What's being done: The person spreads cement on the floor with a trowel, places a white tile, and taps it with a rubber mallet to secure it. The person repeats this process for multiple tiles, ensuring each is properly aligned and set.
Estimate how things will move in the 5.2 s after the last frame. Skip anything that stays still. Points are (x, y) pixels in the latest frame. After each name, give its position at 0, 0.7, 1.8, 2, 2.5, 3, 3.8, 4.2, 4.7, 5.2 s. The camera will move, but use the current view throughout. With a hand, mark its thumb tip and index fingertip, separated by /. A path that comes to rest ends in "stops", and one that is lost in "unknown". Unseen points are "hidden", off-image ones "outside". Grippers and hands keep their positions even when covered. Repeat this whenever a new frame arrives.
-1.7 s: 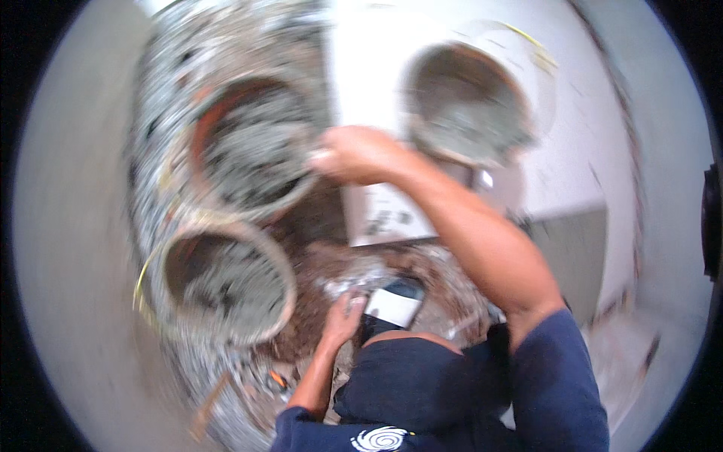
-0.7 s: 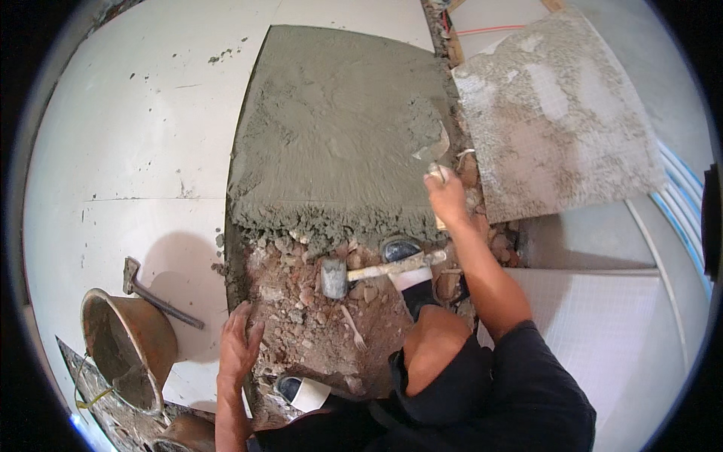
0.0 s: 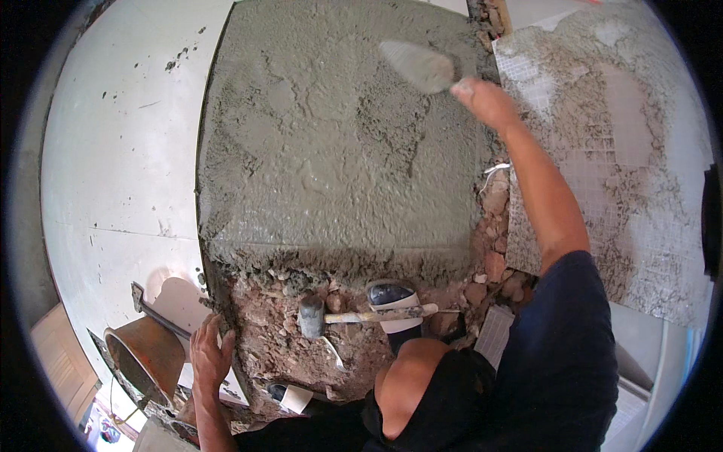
steel trowel with wooden handle: (435, 76) (410, 200) (475, 165) (348, 223) outside outside (286, 293) (388, 108) (363, 67) (328, 80)
left hand: (229, 337)/(218, 318) (227, 325)/(219, 312) (219, 370)/(206, 357) (261, 388)/(248, 381) (278, 400)/(274, 390) (289, 411)/(287, 401) (237, 362)/(232, 348) (237, 385)/(232, 378) (273, 403)/(274, 405) (278, 407)/(276, 405)
right hand: (454, 91)/(463, 87) (441, 216)/(452, 214) (498, 184)/(508, 174) (401, 251)/(404, 226) outside/(215, 451) outside/(251, 446) (299, 343)/(307, 300) (382, 169)/(406, 138) (391, 73)/(401, 61) (335, 82)/(348, 100)

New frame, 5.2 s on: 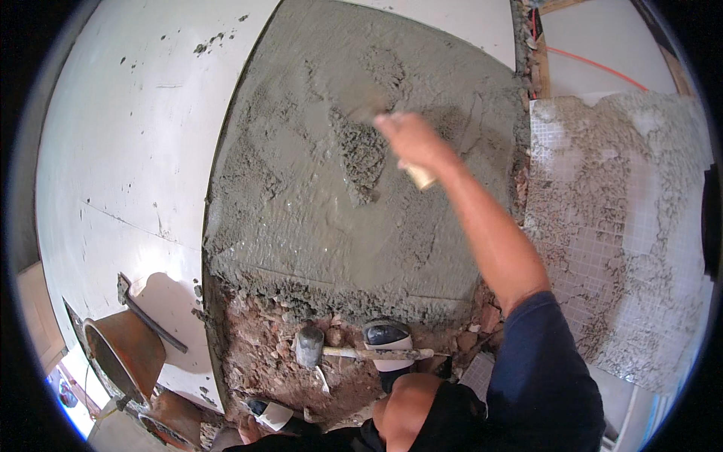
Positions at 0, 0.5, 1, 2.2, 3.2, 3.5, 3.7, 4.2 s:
steel trowel with wooden handle: (373, 113) (461, 90) (440, 137) (258, 343) (167, 441) outside (219, 440) (530, 209)
left hand: (252, 418)/(250, 416) (247, 407)/(246, 405) (243, 404)/(240, 402) (240, 406)/(242, 396) (265, 430)/(263, 421) (214, 414)/(216, 403) (191, 390)/(188, 374) (211, 371)/(204, 356)
right hand: (381, 118)/(388, 138) (463, 103)/(467, 106) (451, 158)/(457, 146) (300, 377)/(289, 348) (173, 444)/(171, 430) outside outside (498, 243)/(523, 228)

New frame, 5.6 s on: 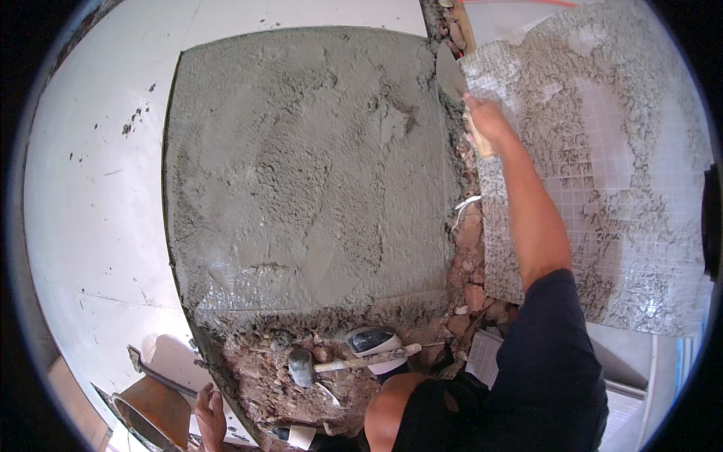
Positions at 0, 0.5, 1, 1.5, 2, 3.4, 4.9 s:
steel trowel with wooden handle: (456, 88) (351, 96) (310, 80) (383, 67) (325, 117) (271, 221) (148, 416)
rubber mallet with wooden handle: (332, 366) (332, 366) (332, 366) (332, 366) (332, 366) (332, 360) (308, 402)
left hand: (216, 396)/(212, 387) (210, 389)/(205, 380) (212, 398)/(210, 390) (213, 398)/(211, 390) (216, 402)/(217, 394) (344, 361)/(344, 351) outside/(245, 449)
right hand: (466, 93)/(465, 112) (360, 109)/(363, 124) (300, 97)/(313, 98) (392, 77)/(405, 79) (343, 124)/(354, 131) (274, 238)/(293, 235) (170, 441)/(152, 420)

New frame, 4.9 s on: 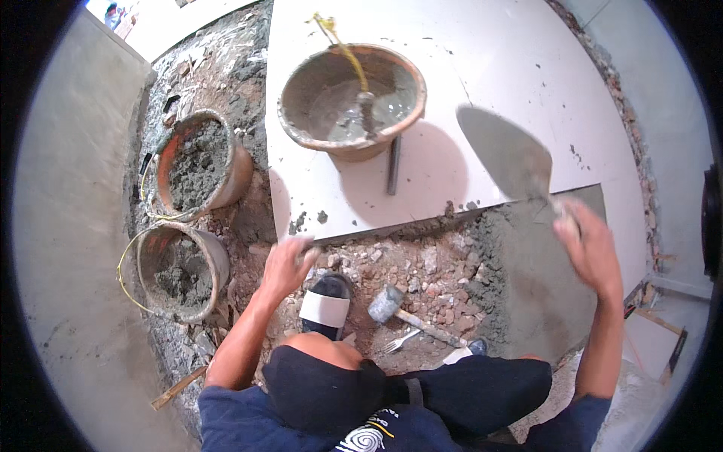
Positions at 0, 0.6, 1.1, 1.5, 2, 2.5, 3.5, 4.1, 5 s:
steel trowel with wooden handle: (523, 175) (370, 104) (355, 99) (403, 99) (549, 265) (562, 245) (585, 222) (580, 308) (531, 237)
left hand: (320, 251)/(313, 235) (362, 97)/(357, 89) (328, 133)/(290, 126) (275, 144)/(272, 138) (266, 203)/(254, 195) (274, 225)/(254, 212) unknown
right hand: (558, 227)/(565, 212) (392, 104)/(403, 103) (379, 101)/(396, 117) (439, 111)/(447, 124) (549, 288)/(560, 283) (563, 267)/(566, 265) (585, 221)/(581, 225) (580, 315)/(572, 318) (516, 256)/(526, 248)

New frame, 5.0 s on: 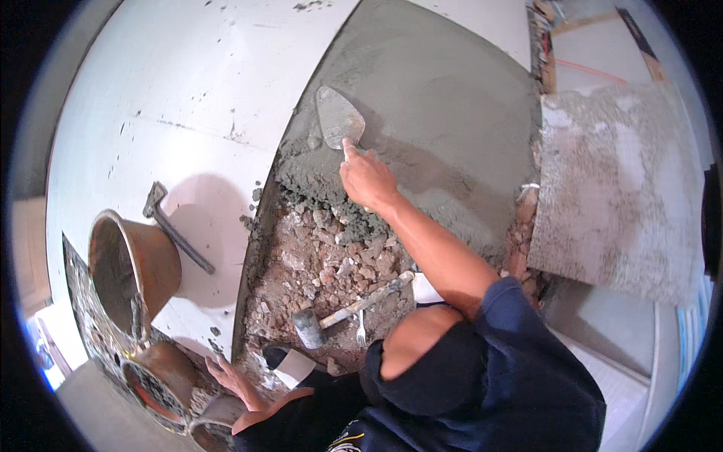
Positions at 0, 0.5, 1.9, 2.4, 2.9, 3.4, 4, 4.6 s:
steel trowel with wooden handle: (343, 131) (479, 225) (416, 134) (347, 161) (394, 67) (529, 137) (485, 140) (393, 27)
left hand: (216, 356)/(205, 357) (211, 345)/(202, 343) (241, 371)/(237, 371) (242, 373)/(240, 369) (252, 376)/(250, 375) (217, 303)/(211, 296) (219, 181)/(203, 168) unknown
right hand: (350, 167)/(355, 143) (474, 250)/(475, 233) (420, 155)/(422, 145) (372, 175)/(371, 161) (412, 76)/(412, 66) (532, 179)/(533, 175) (494, 179)/(505, 170) (403, 47)/(414, 42)

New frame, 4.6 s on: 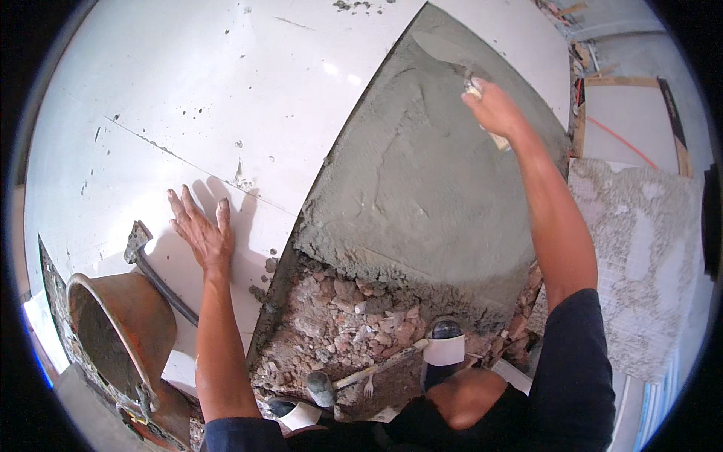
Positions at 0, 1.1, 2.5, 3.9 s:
steel trowel with wooden handle: (458, 64) (377, 428) (526, 69) (523, 367)
right hand: (466, 95)/(475, 88) (418, 369)/(425, 342) (532, 90)/(537, 88) (485, 379)/(484, 379)

